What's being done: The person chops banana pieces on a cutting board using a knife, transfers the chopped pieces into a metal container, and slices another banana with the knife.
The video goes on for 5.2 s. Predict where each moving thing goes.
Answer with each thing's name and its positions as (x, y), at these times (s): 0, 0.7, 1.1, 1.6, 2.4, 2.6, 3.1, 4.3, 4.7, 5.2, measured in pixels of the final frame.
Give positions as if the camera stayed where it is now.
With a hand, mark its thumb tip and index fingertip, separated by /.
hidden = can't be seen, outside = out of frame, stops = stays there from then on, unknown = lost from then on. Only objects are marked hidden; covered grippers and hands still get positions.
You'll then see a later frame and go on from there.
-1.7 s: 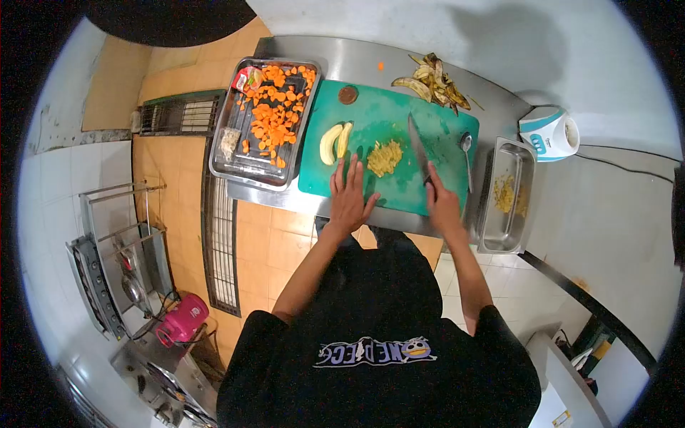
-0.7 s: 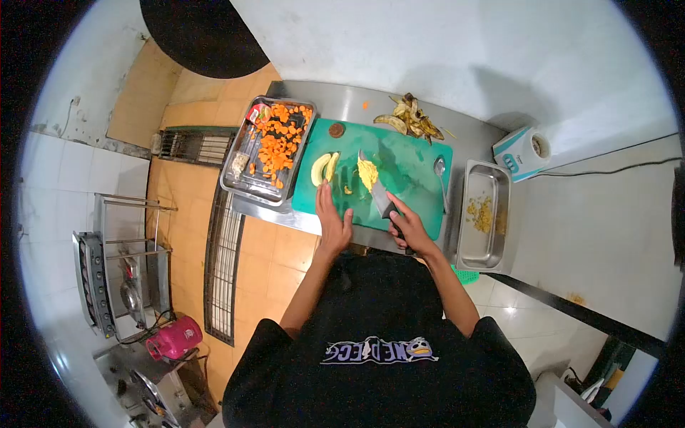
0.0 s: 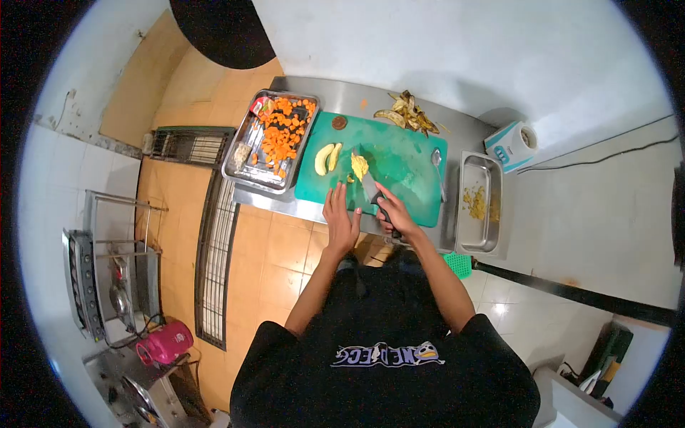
kitchen knife with black handle: (370, 186) (400, 175) (398, 175) (408, 177) (524, 205) (502, 212) (508, 212) (507, 198) (478, 204) (481, 197)
pile of chopped banana: (360, 166) (383, 154) (384, 155) (388, 154) (505, 173) (467, 202) stops
right hand: (379, 199)/(375, 185) (407, 189)/(405, 172) (407, 189)/(404, 174) (419, 189)/(412, 174) (520, 231)/(526, 210) (499, 242)/(501, 223) (502, 235)/(511, 221) (494, 221)/(503, 216) (470, 226)/(479, 219) (482, 219)/(484, 215)

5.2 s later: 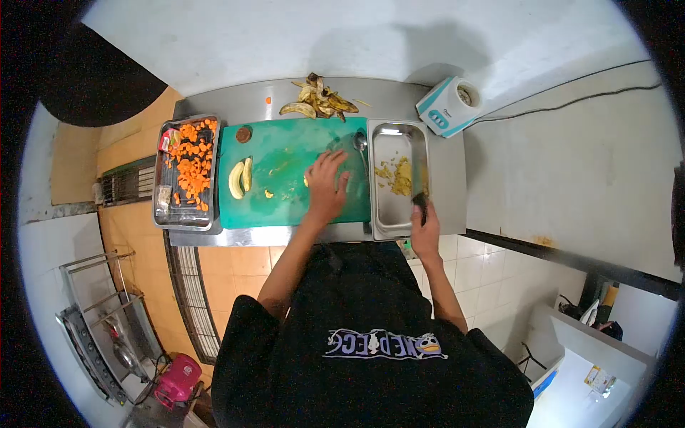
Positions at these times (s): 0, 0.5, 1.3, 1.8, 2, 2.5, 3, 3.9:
kitchen knife with black handle: (417, 180) (356, 172) (325, 179) (322, 193) (313, 197) (277, 211) (297, 172) (292, 191)
small clump of banana bits: (306, 181) (306, 181) (306, 181) (306, 181) (306, 181) (270, 193) (291, 152) (285, 171)
left hand: (349, 174)/(347, 154) (290, 187)/(286, 174) (290, 216)/(262, 196) (280, 221)/(264, 193) (279, 224)/(263, 194) (271, 220)/(256, 191) (278, 200)/(260, 173) (272, 197)/(249, 167)
right hand: (422, 207)/(425, 199) (363, 205)/(366, 198) (332, 210)/(336, 185) (327, 222)/(332, 200) (318, 226)/(322, 203) (288, 238)/(289, 217) (307, 197)/(308, 174) (302, 217)/(303, 197)

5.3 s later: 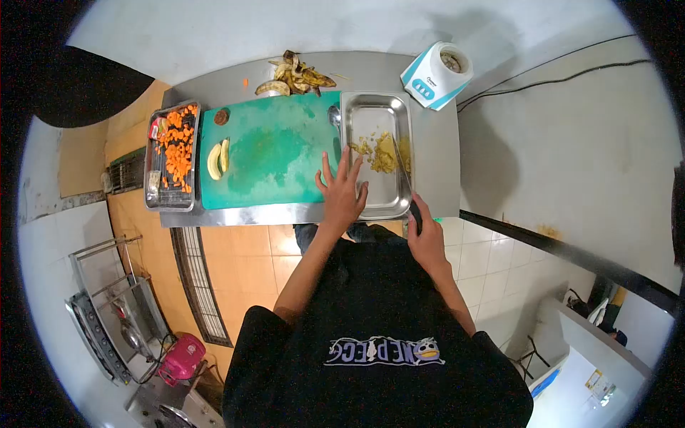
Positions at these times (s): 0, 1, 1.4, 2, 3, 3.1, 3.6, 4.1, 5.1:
kitchen knife with black handle: (405, 178) (406, 164) (416, 175) (423, 189) (435, 162) (434, 164) (413, 174) (434, 178) (415, 177)
left hand: (363, 184)/(360, 156) (412, 194)/(415, 164) (415, 194)/(419, 167) (396, 172)/(388, 139) (319, 152)/(375, 139) (317, 153)/(370, 140) (327, 157)/(366, 147) (332, 157)/(358, 149) (325, 160)/(349, 151)
right hand: (411, 220)/(414, 195) (421, 200)/(418, 175) (430, 206)/(425, 181) (439, 229)/(435, 201) (441, 205)/(451, 176) (434, 207)/(443, 181) (427, 203)/(431, 175) (430, 207)/(433, 182) (430, 213)/(429, 191)

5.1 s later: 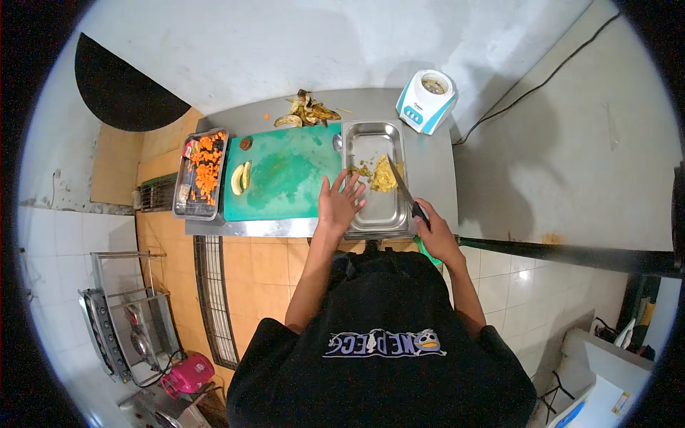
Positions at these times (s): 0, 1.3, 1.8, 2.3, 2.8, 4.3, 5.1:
kitchen knife with black handle: (402, 187) (385, 195) (386, 198) (380, 190) (390, 175) (388, 184) (354, 172)
left hand: (324, 175)/(347, 170) (301, 171)/(337, 148) (301, 176)/(333, 150) (312, 164)/(348, 151) (324, 169)/(357, 160) (339, 178)/(342, 169) (275, 180)/(271, 165)
right hand: (418, 219)/(417, 200) (404, 224)/(399, 199) (400, 223)/(395, 201) (401, 217)/(393, 193) (408, 210)/(405, 187) (408, 220)/(403, 201) (355, 196)/(354, 199)

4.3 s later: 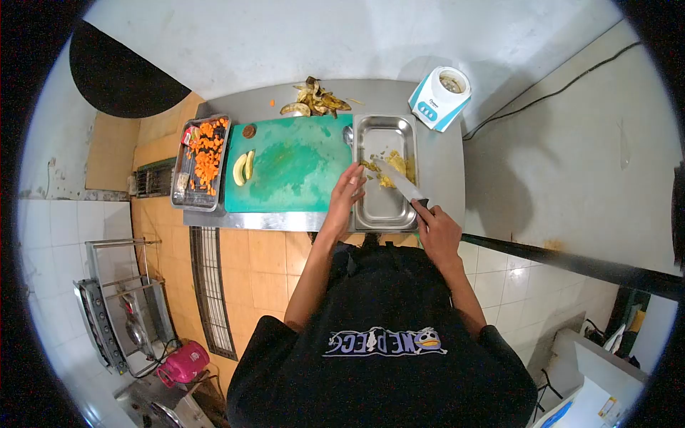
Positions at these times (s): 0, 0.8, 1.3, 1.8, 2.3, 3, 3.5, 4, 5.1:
kitchen knife with black handle: (401, 183) (368, 169) (273, 171) (270, 168) (276, 170) (284, 183) (283, 181) (292, 169) (288, 163)
peeled banana: (249, 165) (249, 165) (248, 157) (249, 159) (258, 170) (256, 171) (260, 172) (278, 166) (279, 169)
left hand: (353, 175)/(354, 164) (283, 172)/(278, 156) (248, 162)/(243, 152) (253, 167)/(252, 155) (270, 178)/(269, 167) (254, 176)/(261, 168) (264, 175)/(265, 169) (283, 170)/(281, 164) (286, 168)/(284, 165)
right hand: (420, 220)/(416, 201) (368, 194)/(367, 197) (280, 196)/(284, 194) (275, 195)/(279, 190) (284, 195)/(287, 176) (290, 210)/(293, 192) (290, 208)/(293, 191) (297, 195)/(302, 170) (295, 192)/(293, 168)

